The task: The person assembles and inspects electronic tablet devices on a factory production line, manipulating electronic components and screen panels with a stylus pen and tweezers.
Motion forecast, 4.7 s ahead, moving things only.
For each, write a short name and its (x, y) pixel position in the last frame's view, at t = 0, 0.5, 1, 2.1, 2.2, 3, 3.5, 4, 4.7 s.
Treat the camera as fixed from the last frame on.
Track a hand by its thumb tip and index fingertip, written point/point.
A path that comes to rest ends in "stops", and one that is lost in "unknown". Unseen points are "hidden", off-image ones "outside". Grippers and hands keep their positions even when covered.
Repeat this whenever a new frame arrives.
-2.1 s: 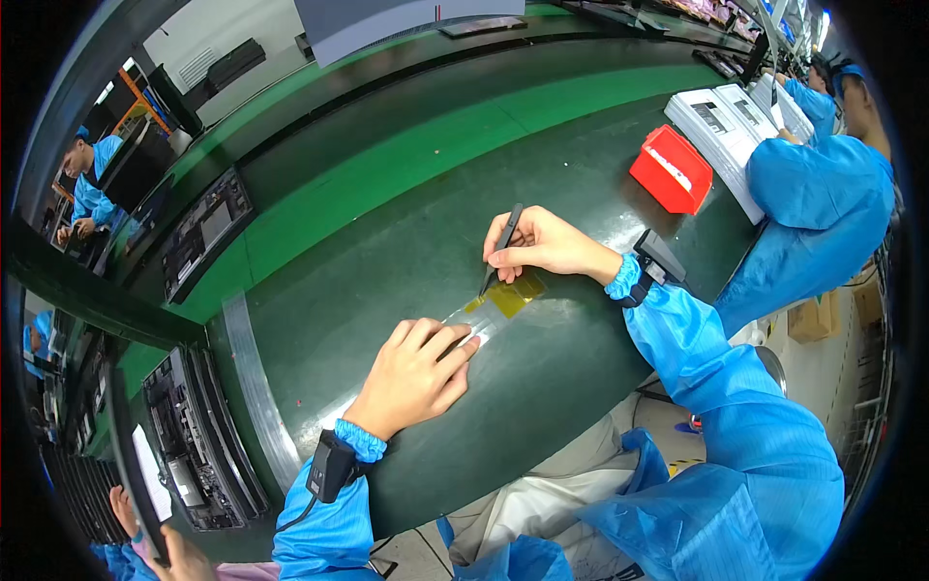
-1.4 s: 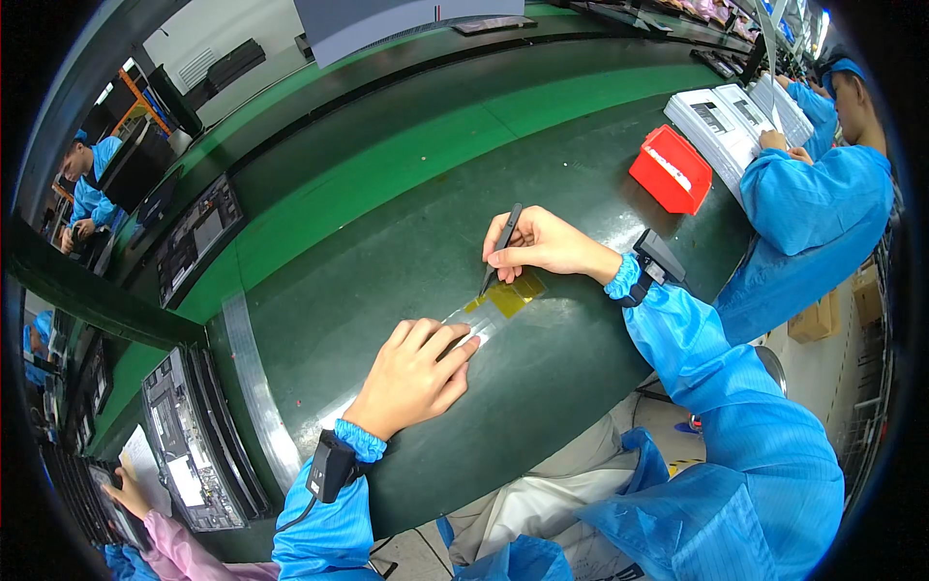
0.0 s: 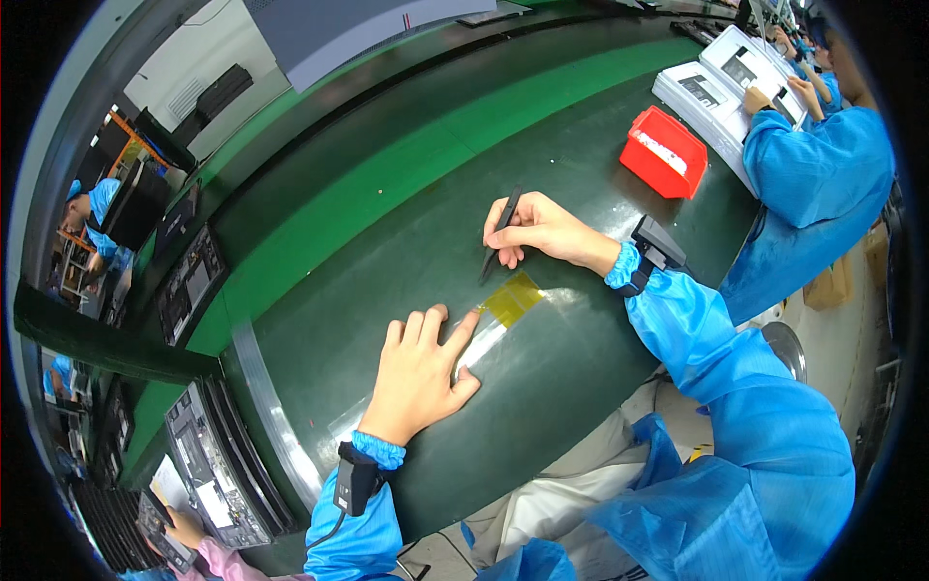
black tweezers: (499, 232) (514, 218) (514, 226) (517, 224) (517, 225) (514, 229) (517, 226) (516, 227) (511, 241)
left hand: (462, 372)/(474, 314) (466, 376)/(490, 327) (470, 394)/(498, 350) (474, 396)/(465, 379) (474, 396)/(464, 379) (468, 397)/(486, 339) (474, 399)/(492, 348) (476, 394)/(495, 350) (465, 372)/(479, 338)
right hand: (490, 238)/(490, 243) (506, 217)/(504, 228) (504, 232)/(499, 241) (504, 236)/(504, 239) (505, 236)/(500, 241) (502, 242)/(501, 244) (504, 242)/(505, 243) (503, 242)/(502, 245) (499, 259)/(500, 260)

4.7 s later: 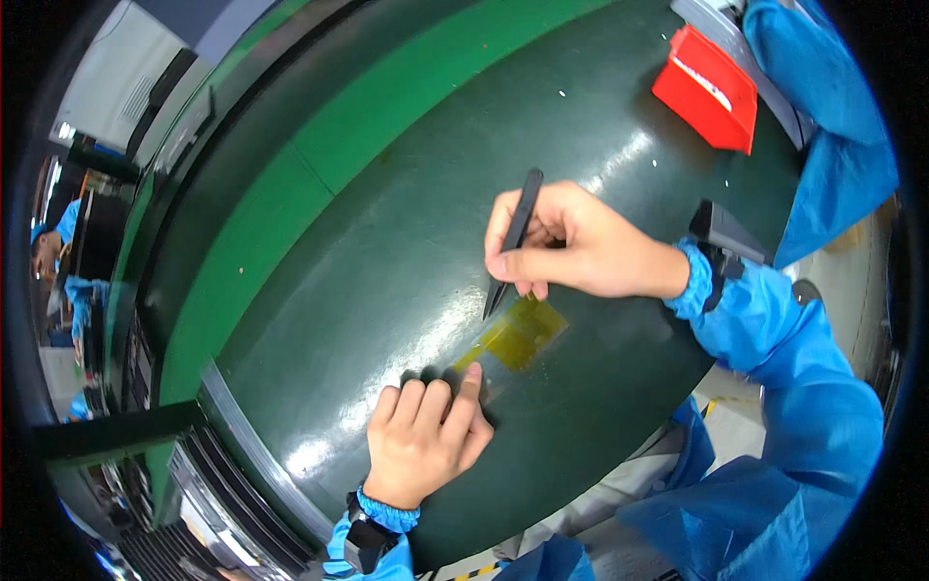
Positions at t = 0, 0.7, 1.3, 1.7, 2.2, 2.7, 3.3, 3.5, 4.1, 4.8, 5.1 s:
black tweezers: (512, 241) (512, 275) (509, 278) (539, 319) (531, 277) (507, 281) (527, 347) (532, 348) (530, 357) stops
clear sheet with yellow tape strips: (502, 350) (502, 350) (502, 350) (502, 350) (504, 323) (492, 348) (495, 335) stops
left hand: (462, 407)/(476, 369) (471, 387)/(484, 350) (473, 387)/(485, 348) (485, 402)/(489, 352) (486, 407)/(491, 360) (512, 420)/(497, 380) (522, 410)/(510, 389) stops
right hand: (495, 273)/(497, 271) (493, 308)/(500, 296) (493, 312)/(496, 299) (536, 333)/(513, 320) (548, 292)/(525, 261) (523, 300)/(516, 278) (540, 348)/(526, 328) (545, 354)/(523, 334) (554, 367)/(524, 346) (550, 375)/(532, 356) (551, 378)/(532, 359)

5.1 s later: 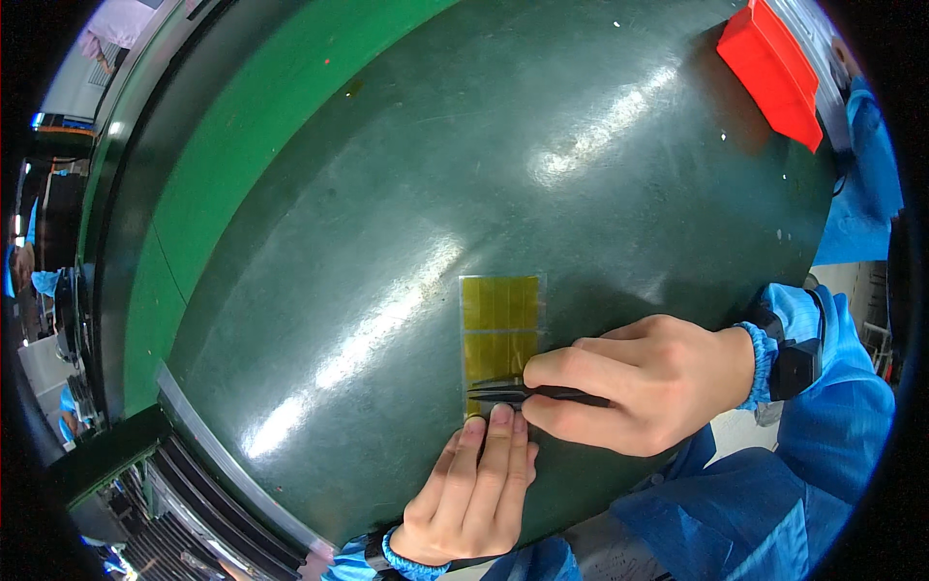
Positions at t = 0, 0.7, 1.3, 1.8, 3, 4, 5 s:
black tweezers: (549, 392) (542, 348) (521, 388) (521, 392) (520, 391) (522, 378) (521, 379)
right hand: (570, 416)/(550, 399) (584, 375)/(568, 342) (574, 404)/(554, 378) (562, 411)/(549, 384) (562, 411)/(553, 382) (561, 407)/(554, 379) (557, 403)/(557, 380)

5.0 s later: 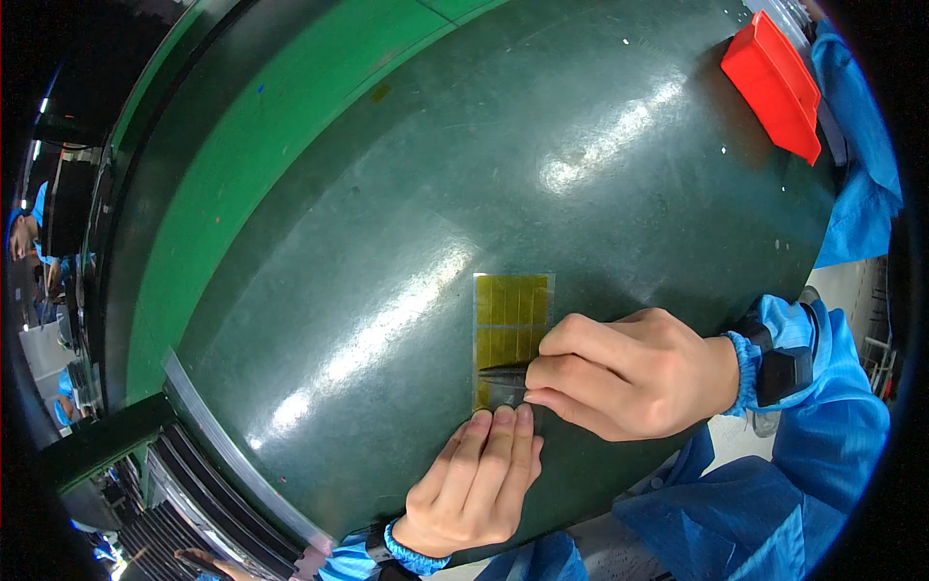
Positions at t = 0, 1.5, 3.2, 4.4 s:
black tweezers: (525, 375) (525, 389) (560, 134) hidden
clear sheet with yellow tape strips: (509, 353) (509, 353) (496, 318) hidden
left hand: (517, 441)/(518, 416) (518, 439)/(519, 415) (451, 413)/(475, 390) unknown
right hand: (559, 399)/(560, 377) (548, 404)/(560, 386) (527, 157)/(506, 120) (473, 295)/(378, 169)

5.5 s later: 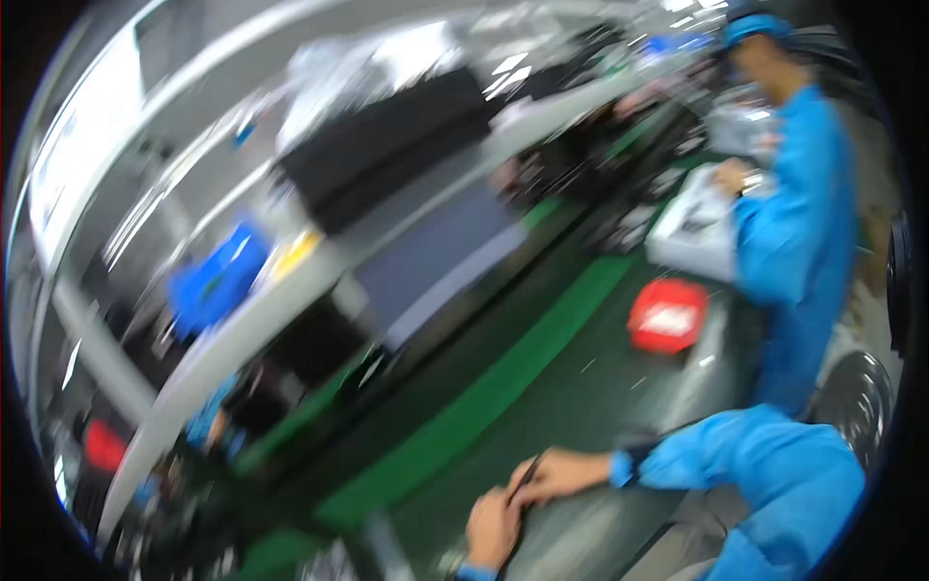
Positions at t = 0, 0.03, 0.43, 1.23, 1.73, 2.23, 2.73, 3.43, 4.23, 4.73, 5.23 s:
black tweezers: (524, 479) (527, 478) (531, 430) (536, 445) (539, 448) (540, 408) stops
clear sheet with yellow tape strips: hidden hidden (549, 477) (549, 477) (549, 477) (549, 477) (549, 477) (548, 476) (520, 499) hidden hidden
left hand: (532, 479)/(526, 473) (524, 498)/(517, 492) (520, 500)/(511, 483) (537, 511)/(538, 491) stops
right hand: (513, 500)/(509, 501) (520, 497)/(516, 497) (520, 440)/(529, 445) (532, 458)/(538, 456) (532, 463)/(526, 457) (532, 413)/(532, 421) (532, 410)/(531, 418) (531, 413)/(532, 422) (537, 406)/(539, 416) stops

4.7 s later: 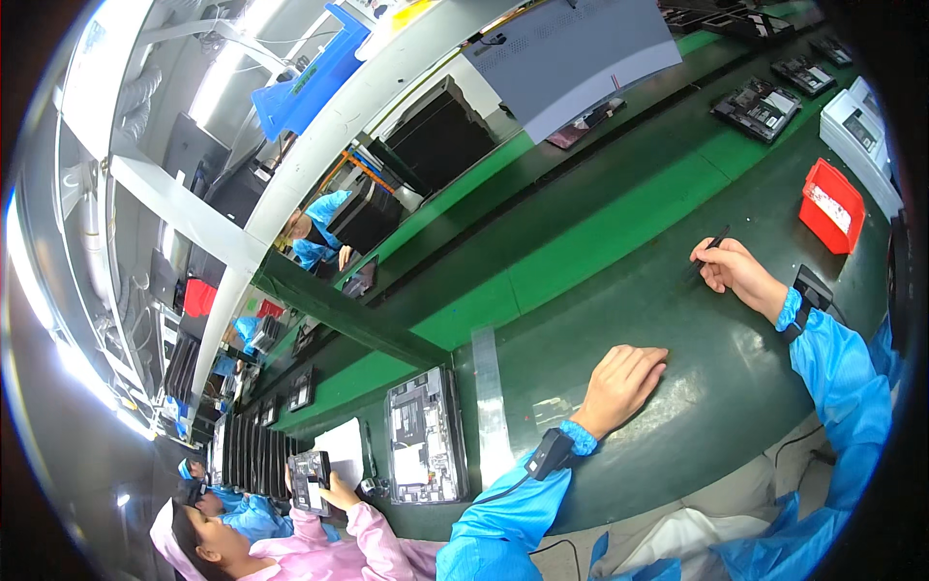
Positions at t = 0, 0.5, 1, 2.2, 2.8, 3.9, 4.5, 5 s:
left hand: (662, 366)/(665, 352) (656, 370)/(658, 353) (659, 367)/(663, 351) (659, 370)/(665, 355) (651, 368)/(661, 354) (659, 374)/(665, 363) (652, 380)/(665, 367) (631, 377)/(655, 358)

